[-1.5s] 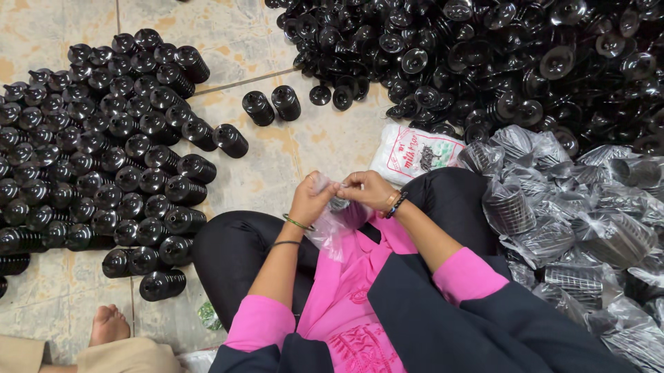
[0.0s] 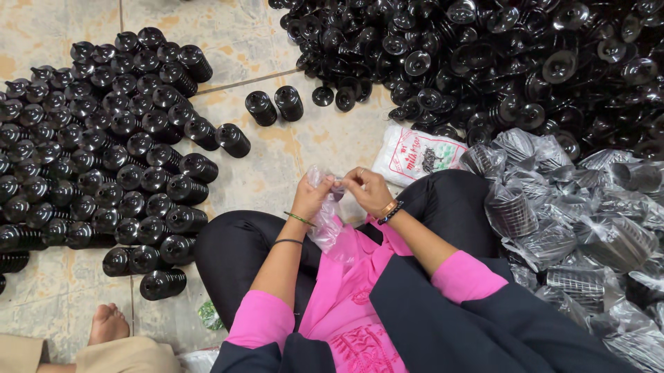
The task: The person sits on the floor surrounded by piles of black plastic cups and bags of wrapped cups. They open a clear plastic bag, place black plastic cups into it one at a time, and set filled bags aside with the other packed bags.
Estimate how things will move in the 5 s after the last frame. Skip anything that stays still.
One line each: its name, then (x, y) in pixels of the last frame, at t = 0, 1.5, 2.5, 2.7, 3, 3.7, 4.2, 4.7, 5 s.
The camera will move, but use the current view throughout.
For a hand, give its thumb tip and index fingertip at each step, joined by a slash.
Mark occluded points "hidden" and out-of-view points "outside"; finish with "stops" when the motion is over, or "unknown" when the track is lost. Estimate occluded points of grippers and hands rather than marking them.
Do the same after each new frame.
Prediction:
black cup in clear bag: (337, 195) (338, 194) (348, 200) (342, 187) (340, 180) (543, 179) (466, 118) stops
black ribbed plastic cup: (288, 104) (288, 104) (288, 104) (288, 104) (288, 104) (288, 104) (289, 109) (318, 148) (339, 175)
bunch of clear plastic bags: (326, 220) (330, 224) (325, 222) (326, 222) (328, 222) (305, 209) (311, 208) (322, 203) (327, 224)
left hand: (333, 175)/(330, 176) (340, 184)/(333, 186) (333, 179)/(334, 178) (336, 179)/(335, 178) (330, 173)/(324, 174) (292, 160)/(303, 162) (293, 158)/(305, 163) (316, 158)/(312, 168) (330, 176)/(329, 174)
right hand: (344, 179)/(346, 179) (343, 188)/(344, 185) (344, 186)/(344, 178) (343, 187)/(346, 183) (358, 174)/(360, 173) (450, 128)/(453, 125) (286, 121)/(278, 98) (328, 177)/(331, 160) (345, 177)/(344, 178)

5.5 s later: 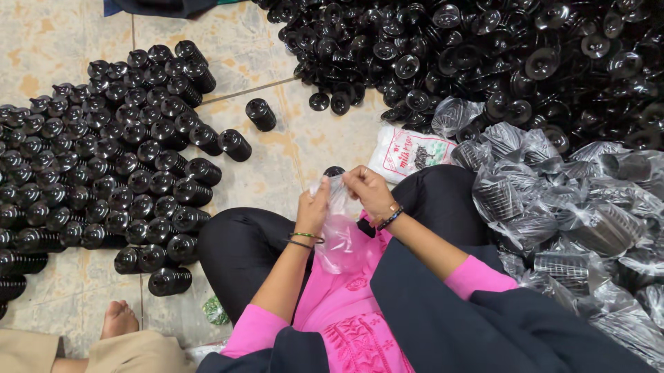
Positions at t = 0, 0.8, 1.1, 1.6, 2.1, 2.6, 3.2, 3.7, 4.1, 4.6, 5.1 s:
black ribbed plastic cup: (334, 174) (334, 174) (335, 184) (325, 183) (338, 174) (348, 200) (345, 200) (347, 209) (346, 200) (333, 179) (333, 185)
bunch of clear plastic bags: (334, 230) (327, 230) (336, 219) (332, 217) (319, 216) (328, 230) (332, 216) (334, 220) (335, 218) (333, 224) (331, 228)
clear plastic bag: (338, 216) (338, 210) (337, 194) (327, 186) (339, 178) (349, 199) (346, 201) (347, 208) (345, 198) (334, 183) (333, 186)
left hand: (326, 177)/(328, 200) (331, 183)/(332, 181) (328, 183)/(323, 190) (312, 151)/(319, 157) (320, 176)/(320, 184) (346, 193)/(343, 192) (340, 183)/(332, 188) (341, 186)/(334, 185) (339, 193)/(336, 186) (333, 179)/(330, 180) (335, 183)/(337, 184)
right hand: (345, 174)/(345, 181) (338, 173)/(344, 179) (334, 171)/(344, 177) (332, 153)/(334, 158) (360, 183)/(364, 181) (341, 178)/(341, 176) (340, 184)/(346, 184) (340, 184)/(342, 186) (344, 189)/(345, 185) (343, 181)/(345, 178) (341, 192)/(340, 186)

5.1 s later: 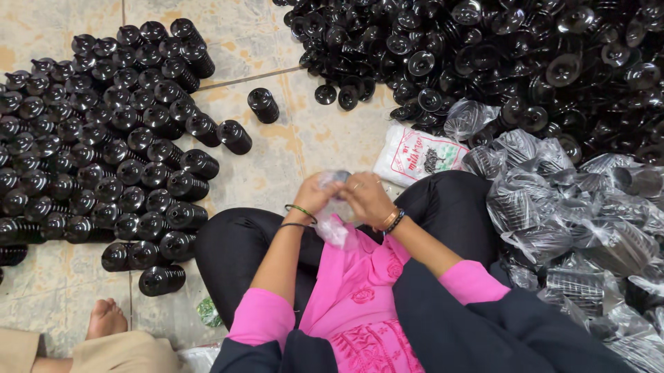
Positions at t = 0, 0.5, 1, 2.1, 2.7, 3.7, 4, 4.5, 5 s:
black ribbed plastic cup: (338, 183) (346, 199) (346, 214) (387, 163) hidden (503, 172) stops
bunch of clear plastic bags: (332, 227) (334, 218) (331, 221) (312, 204) (311, 196) (320, 191) hidden hidden hidden
clear plastic bag: (336, 183) (344, 197) (346, 211) (390, 164) hidden (505, 173) stops
clear plastic bag: hidden hidden hidden hidden hidden (318, 185) (328, 193) (336, 204) (341, 247)
left hand: (339, 181)/(341, 181) (343, 185)/(339, 186) (341, 189)/(337, 187) (313, 164)/(318, 170) (300, 161)/(307, 166) (324, 161)/(322, 165) (329, 170)/(327, 167) (333, 178)/(343, 188) (324, 227)/(321, 236)
right hand: (346, 191)/(345, 185) (346, 187)/(346, 181) (346, 189)/(349, 187) (424, 142)/(420, 146) (375, 105)/(373, 96) (337, 166)/(334, 158) (343, 171)/(341, 170) (348, 175)/(345, 181) (383, 221)/(378, 221)

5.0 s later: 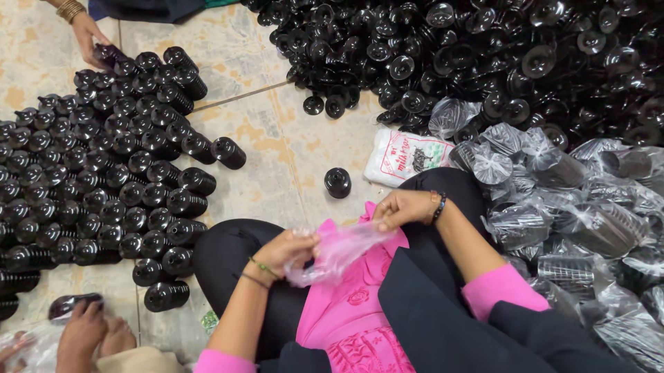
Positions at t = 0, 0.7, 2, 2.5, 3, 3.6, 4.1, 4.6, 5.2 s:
black ribbed plastic cup: (337, 183) (338, 185) (333, 205) (334, 195) (338, 205) (332, 187) (329, 196) (339, 210) (339, 195)
clear plastic bag: (337, 252) (339, 194) (334, 203) (330, 197) (337, 204) (330, 195) (328, 204) (339, 208) (335, 198)
left hand: (318, 233)/(316, 242) (326, 179)/(322, 182) (342, 194)/(335, 195) (333, 187)/(327, 191) (335, 195)/(333, 192) (332, 186)/(331, 187) (321, 187)/(321, 192) (341, 192)/(335, 195) (338, 191)/(332, 193)
right hand: (376, 223)/(372, 223) (345, 186)/(347, 172) (336, 183)/(336, 178) (340, 192)/(344, 189) (340, 190)/(343, 191) (337, 195)/(337, 185) (344, 191)/(351, 192) (342, 189)/(343, 185) (341, 199)/(342, 194)

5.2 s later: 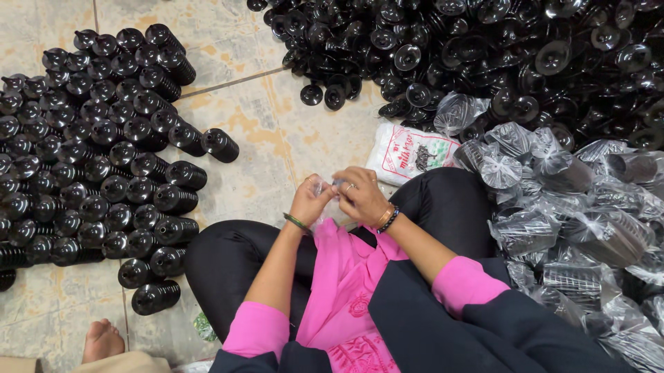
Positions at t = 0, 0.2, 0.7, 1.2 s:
black ribbed plastic cup: (340, 194) (341, 211) (340, 201) (339, 179)
clear plastic bag: (333, 194) (339, 206) (335, 200) (336, 183)
left hand: (337, 186)/(329, 187) (335, 190)/(334, 186) (328, 180)/(323, 179) (325, 176)/(321, 182)
right hand: (340, 195)/(341, 190) (343, 186)/(345, 187) (336, 190)/(337, 181) (358, 167)/(358, 164)

